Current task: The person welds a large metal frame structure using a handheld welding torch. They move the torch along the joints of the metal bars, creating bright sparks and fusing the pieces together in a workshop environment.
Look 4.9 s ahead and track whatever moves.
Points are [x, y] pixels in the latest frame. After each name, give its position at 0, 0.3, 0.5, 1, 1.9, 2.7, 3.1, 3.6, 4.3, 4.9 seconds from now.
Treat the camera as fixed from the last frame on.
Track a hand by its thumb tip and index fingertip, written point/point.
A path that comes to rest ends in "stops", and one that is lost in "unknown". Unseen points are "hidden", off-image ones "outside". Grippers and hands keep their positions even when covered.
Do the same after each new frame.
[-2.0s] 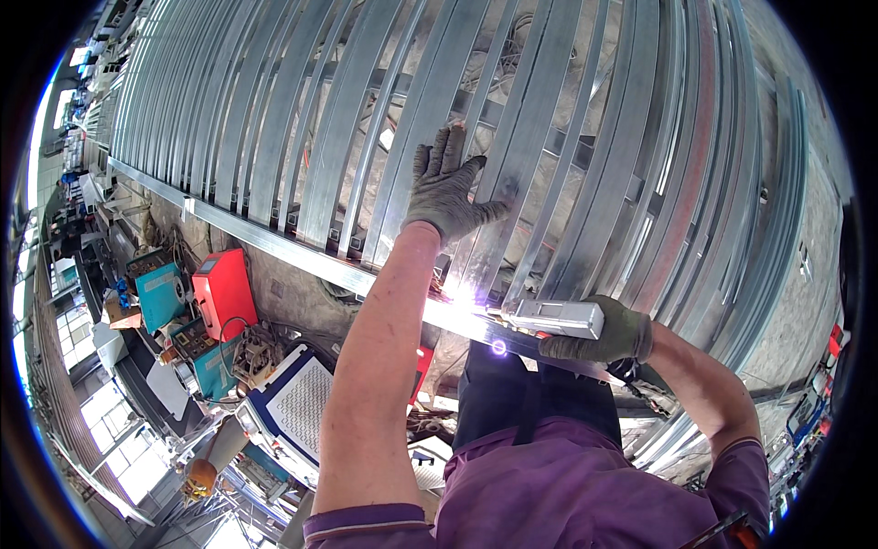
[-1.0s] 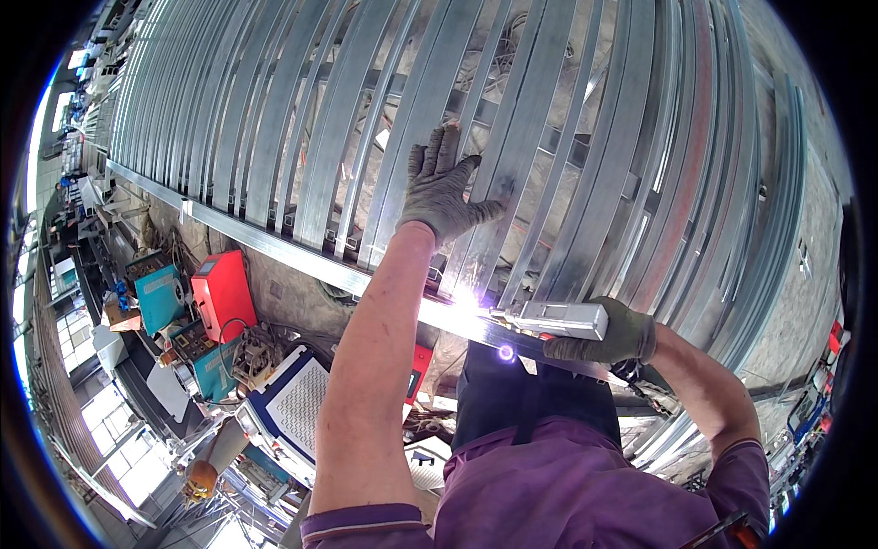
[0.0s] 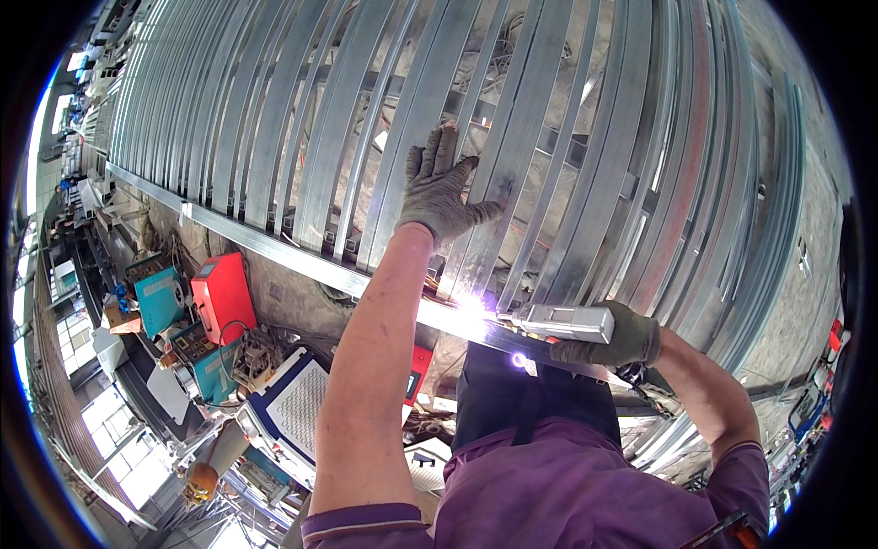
silver handheld welding torch: [571, 323] [574, 328] [580, 343] [555, 377] [511, 302] [506, 303] [509, 305] [515, 306] [528, 315] [530, 329]
left hand: [499, 213]/[472, 156] [501, 209]/[473, 152] [501, 209]/[471, 154] [475, 195]/[456, 132] [454, 210]/[449, 165] [455, 209]/[450, 164] unknown
right hand: [559, 358]/[556, 332] [561, 358]/[560, 340] [566, 378]/[569, 352] [531, 406]/[536, 375] [496, 340]/[494, 309] [493, 341]/[488, 314] [497, 343]/[491, 315] [500, 346]/[499, 319] [510, 354]/[515, 325] [503, 359]/[514, 332]

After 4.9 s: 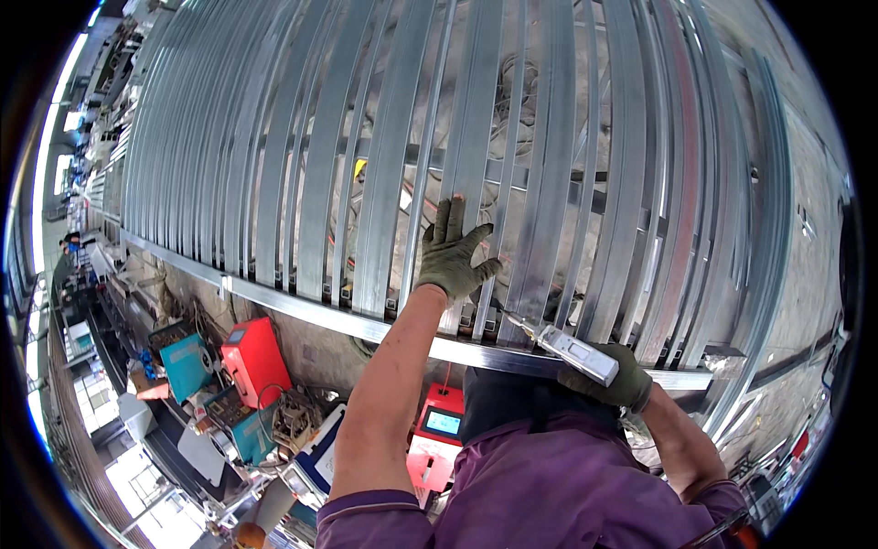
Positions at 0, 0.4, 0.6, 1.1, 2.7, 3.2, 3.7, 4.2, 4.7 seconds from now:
silver handheld welding torch: [580, 355] [569, 362] [560, 356] [533, 342] [509, 329] [498, 331] stops
left hand: [499, 267]/[484, 225] [473, 245]/[447, 205] [463, 246]/[431, 233] [468, 252]/[436, 244] [472, 245]/[442, 234] [471, 251]/[440, 239] stops
right hand: [563, 385]/[566, 361] [548, 391]/[553, 366] [543, 386]/[548, 362] [519, 379]/[536, 353] [497, 368]/[511, 345] [488, 365]/[496, 345] [490, 366]/[496, 343] [493, 368]/[502, 346] [493, 369]/[507, 349]

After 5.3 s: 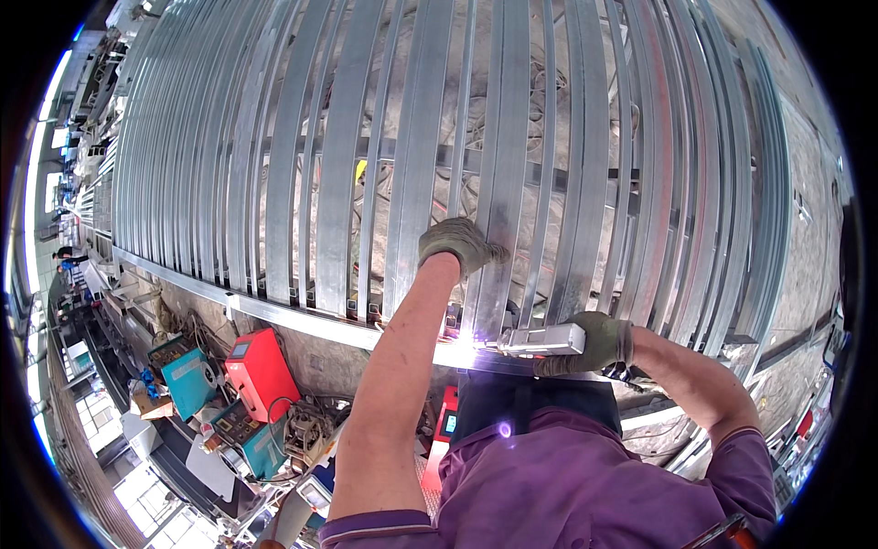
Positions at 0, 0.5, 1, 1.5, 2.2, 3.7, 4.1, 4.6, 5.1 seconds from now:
silver handheld welding torch: [547, 339] [550, 340] [554, 340] [558, 340] [562, 341] [574, 343] [577, 342] [581, 360] [586, 358]
left hand: [504, 258]/[467, 245] [504, 256]/[467, 246] [502, 255]/[468, 245] [502, 255]/[468, 246] [502, 254]/[468, 248] [501, 253]/[469, 247] [502, 255]/[471, 250] [502, 248]/[469, 245] [458, 241]/[435, 238]
right hand: [543, 376]/[550, 354] [546, 377]/[551, 353] [549, 377]/[554, 353] [553, 378]/[559, 352] [556, 377]/[559, 355] [569, 379]/[572, 356] [574, 380]/[573, 353] [576, 394]/[579, 368] [580, 395]/[588, 367]

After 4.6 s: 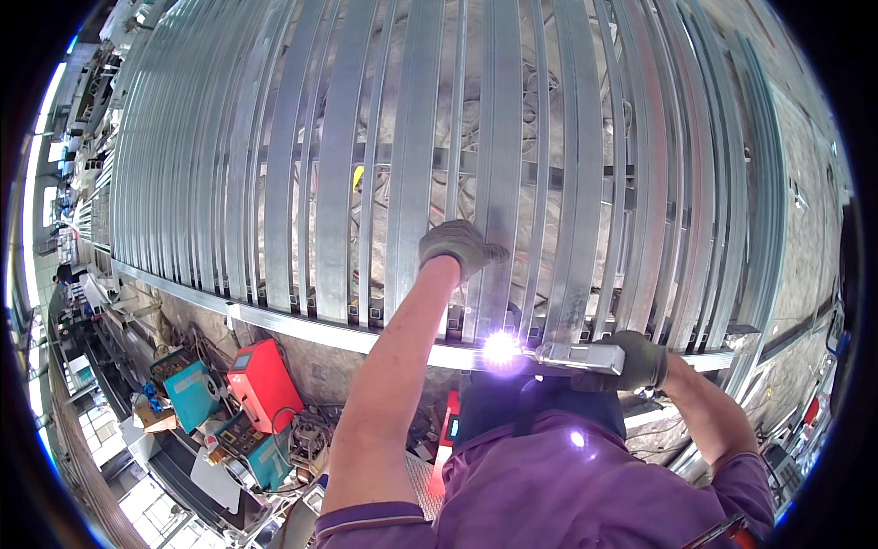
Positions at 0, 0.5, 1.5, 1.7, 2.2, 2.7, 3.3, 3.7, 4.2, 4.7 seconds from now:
silver handheld welding torch: [584, 357] [590, 354] [571, 361] [563, 344] [588, 383] [514, 320] [512, 326] [513, 328] stops
left hand: [501, 249]/[468, 247] [457, 243]/[433, 242] [463, 248]/[445, 249] [466, 246]/[449, 250] [465, 247]/[447, 248] [468, 246]/[452, 245] [469, 247]/[449, 241] [469, 248]/[451, 245] stops
right hand: [581, 391]/[582, 365] [585, 392]/[592, 364] [567, 398]/[568, 365] [553, 381]/[561, 353] [572, 418]/[567, 386] [506, 361]/[504, 331] [506, 366]/[504, 341] [507, 368]/[512, 341] stops

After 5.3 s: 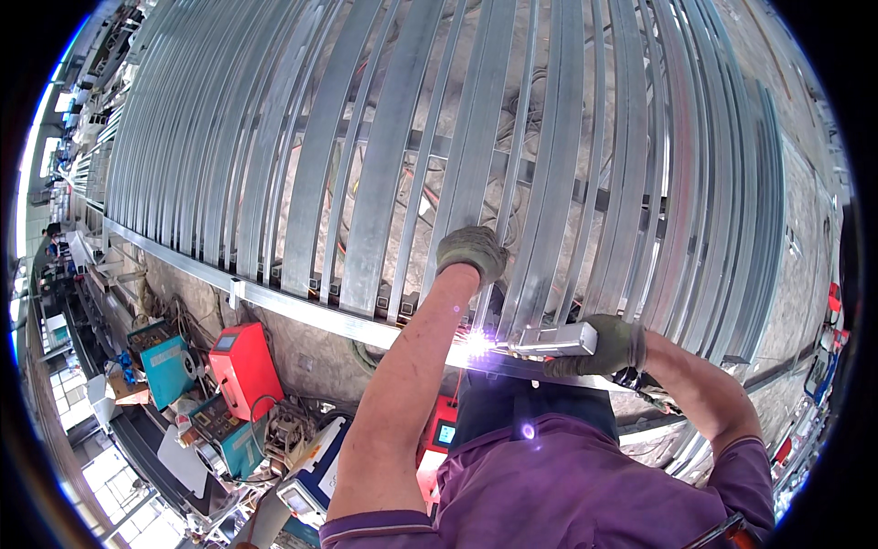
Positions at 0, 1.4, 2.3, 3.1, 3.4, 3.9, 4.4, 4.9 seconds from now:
silver handheld welding torch: [560, 339] [497, 324] [497, 326] [503, 326] [505, 327] [509, 327] stops
left hand: [506, 251]/[485, 249] [466, 258]/[428, 257] stops
right hand: [552, 377]/[553, 352] [491, 363]/[486, 336] [493, 364]/[488, 338] [498, 366]/[493, 338] [500, 364]/[496, 337] [503, 366]/[497, 334] [508, 368]/[499, 334] [509, 369]/[504, 339]

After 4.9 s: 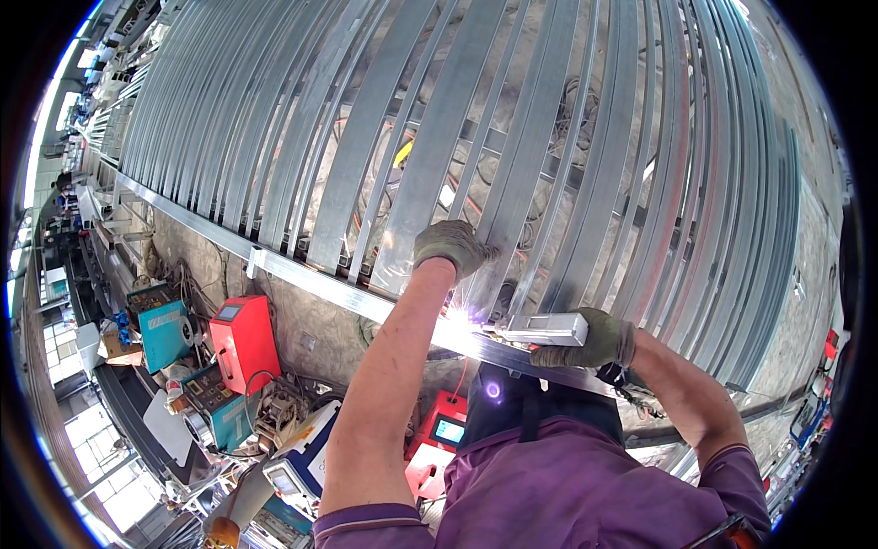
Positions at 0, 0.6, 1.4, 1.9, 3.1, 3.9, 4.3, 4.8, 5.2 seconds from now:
silver handheld welding torch: [547, 328] [552, 330] [558, 331] [562, 332] [571, 337] [588, 364] [586, 370] [537, 374] [519, 363]
left hand: [499, 255]/[461, 248] [502, 254]/[459, 248] [503, 254]/[459, 250] [502, 253]/[459, 249] [502, 250]/[460, 242] [487, 252]/[443, 250] [487, 250]/[441, 257] [481, 233]/[451, 233] [459, 243]/[437, 236]
right hand: [538, 368]/[532, 339] [545, 368]/[537, 339] [552, 371]/[544, 340] [554, 368]/[542, 338] [562, 374]/[556, 347] [576, 398]/[573, 371] [575, 400]/[576, 376] [523, 403]/[526, 372] [498, 393]/[506, 361]

